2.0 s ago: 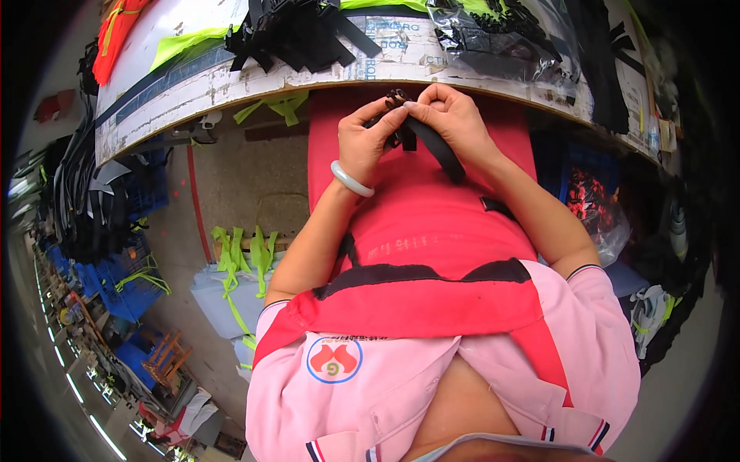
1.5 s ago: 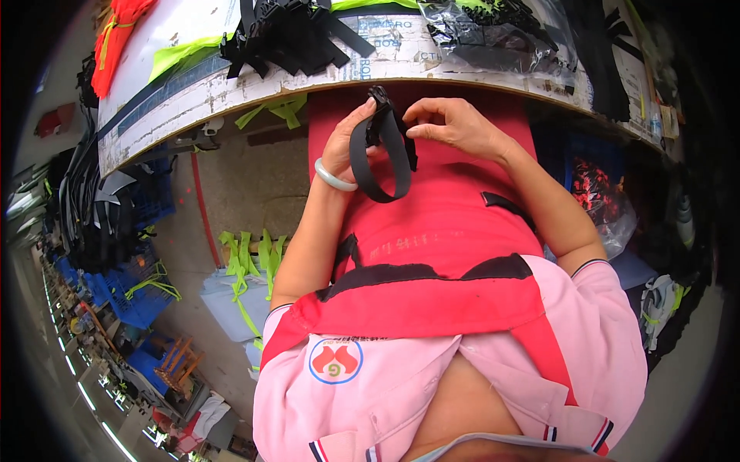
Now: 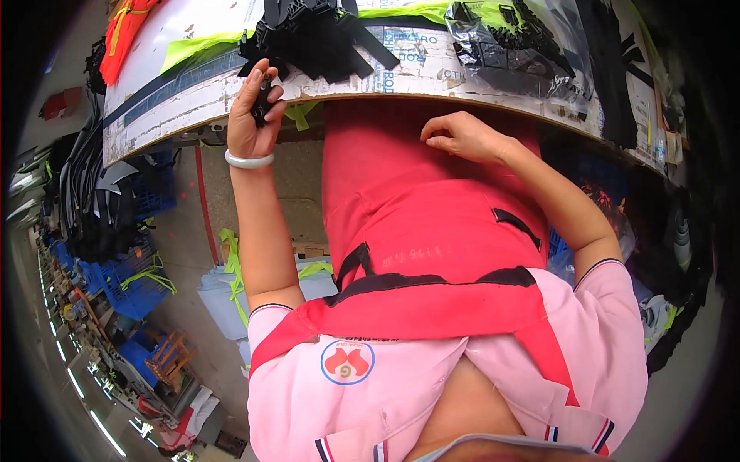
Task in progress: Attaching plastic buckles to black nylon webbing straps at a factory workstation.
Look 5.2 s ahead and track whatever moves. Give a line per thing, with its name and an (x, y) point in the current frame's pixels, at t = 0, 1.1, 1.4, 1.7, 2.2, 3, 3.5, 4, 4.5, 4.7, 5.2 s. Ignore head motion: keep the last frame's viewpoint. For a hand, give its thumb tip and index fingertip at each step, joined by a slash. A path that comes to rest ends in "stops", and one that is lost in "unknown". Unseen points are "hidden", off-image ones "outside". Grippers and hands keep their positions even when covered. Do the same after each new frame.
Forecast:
black webbing strap: hidden hidden hidden (584, 64) (580, 112) (530, 106) (494, 158) (453, 150) (461, 157) (561, 127) (475, 179)
black plastic buckle: hidden (437, 137) (440, 145) (454, 156) (479, 151) (466, 171) (461, 101) (461, 95) (450, 110) (429, 116) (431, 105)
handful of black plastic buckles: (262, 102) (415, 169) (427, 171) (434, 177) (451, 167) (442, 159) (422, 113) (422, 119) (417, 118) (398, 116) (404, 123)
left hand: (251, 77)/(265, 62) (431, 144)/(435, 144) (433, 146)/(441, 150) (445, 156)/(450, 161) (476, 151)/(481, 161) (461, 172)/(459, 166) (451, 108)/(452, 107) (448, 111)/(447, 100) (442, 107)/(448, 127) (426, 107)/(427, 118) (429, 110)/(428, 113)
right hand: (432, 144)/(428, 140) (446, 141)/(441, 141) (595, 105)/(592, 100) (581, 89)/(588, 97) (579, 130)/(578, 141) (493, 134)/(479, 140) (508, 122)/(503, 136) (476, 120)/(461, 116) (464, 133)/(464, 124) (688, 149)/(681, 130) (455, 136)/(459, 150)

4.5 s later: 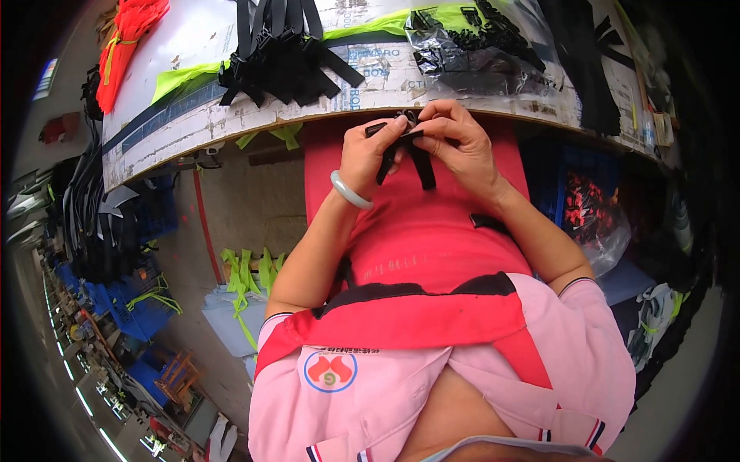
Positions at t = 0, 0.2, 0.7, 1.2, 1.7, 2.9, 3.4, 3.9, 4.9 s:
black webbing strap: (423, 164) (511, 118) (442, 183) (413, 163) (304, 11) hidden hidden hidden hidden
black webbing strap: hidden hidden hidden hidden hidden hidden hidden (583, 81) (530, 98)
black plastic buckle: (408, 119) (391, 128) (391, 116) (396, 121) (269, 65) hidden hidden hidden hidden
black plastic buckle: hidden hidden hidden hidden hidden (363, 122) (382, 123) (401, 139) (473, 141)
handful of black plastic buckles: (377, 132) (362, 132) (368, 137) (365, 145) (255, 125) (364, 156) (373, 165) (388, 169) (441, 147)
left hand: (400, 118)/(409, 136) (387, 119)/(390, 130) (389, 122)/(390, 124) (391, 136)/(391, 126) (261, 83)/(268, 71) (348, 112)/(382, 113) (384, 133)/(390, 141) (402, 144)/(404, 157) (472, 151)/(467, 160)
right hand: (421, 140)/(419, 131) (654, 109)/(641, 88) (417, 144)/(423, 157) (405, 120)/(409, 136) unknown

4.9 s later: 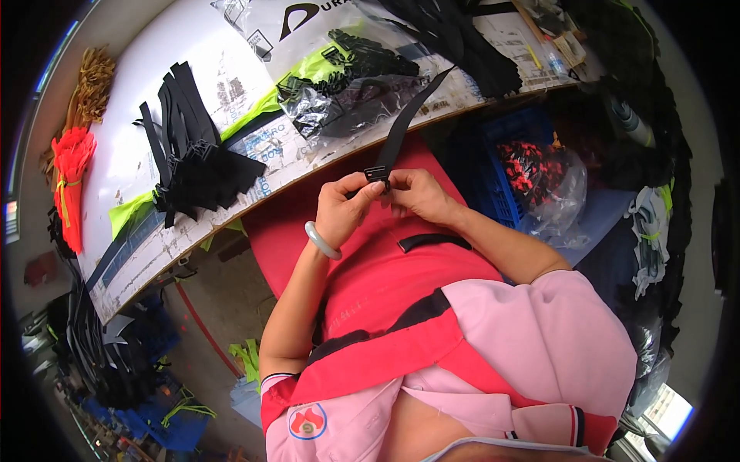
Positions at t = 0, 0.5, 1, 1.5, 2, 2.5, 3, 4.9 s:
black webbing strap: (414, 106) (401, 134) (346, 217) (340, 215) (380, 220) (350, 214) (333, 243) hidden
black plastic buckle: (377, 174) (315, 219) (315, 178) (317, 184) (304, 188) (305, 186) (294, 193) hidden
handful of black plastic buckles: (351, 194) (327, 203) (304, 211) (301, 213) (298, 215) (295, 217) (301, 234) (300, 225)
left hand: (379, 184)/(380, 194) (319, 226)/(312, 223) (320, 196)/(322, 189) (313, 195)/(330, 202) (304, 193)/(309, 195) (309, 198)/(311, 192) (292, 202)/(296, 197) (290, 199)/(299, 188)
right hand: (381, 191)/(382, 193) (446, 60)/(431, 64) (335, 188)/(337, 196) (332, 198)/(325, 192) (334, 171)/(335, 176) (319, 182)/(324, 190) (335, 238)/(341, 240) (315, 198)/(313, 201)

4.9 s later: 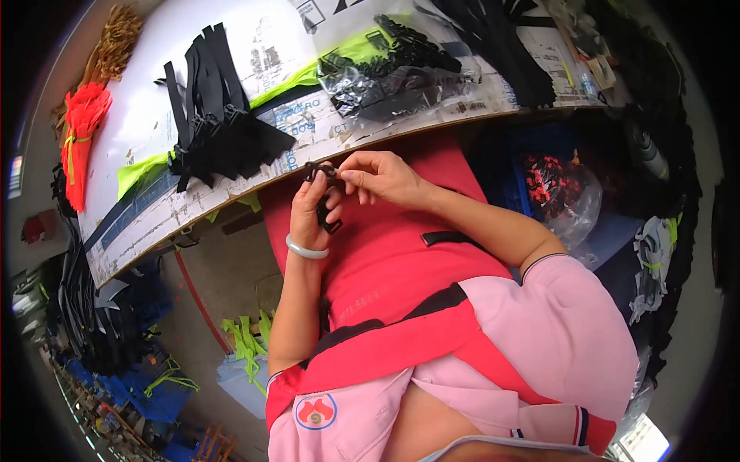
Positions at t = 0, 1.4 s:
handful of black plastic buckles: (325, 202) (351, 208)
left hand: (319, 174)/(330, 164) (353, 192)/(363, 196)
right hand: (347, 177)/(343, 180) (492, 62)/(496, 58)

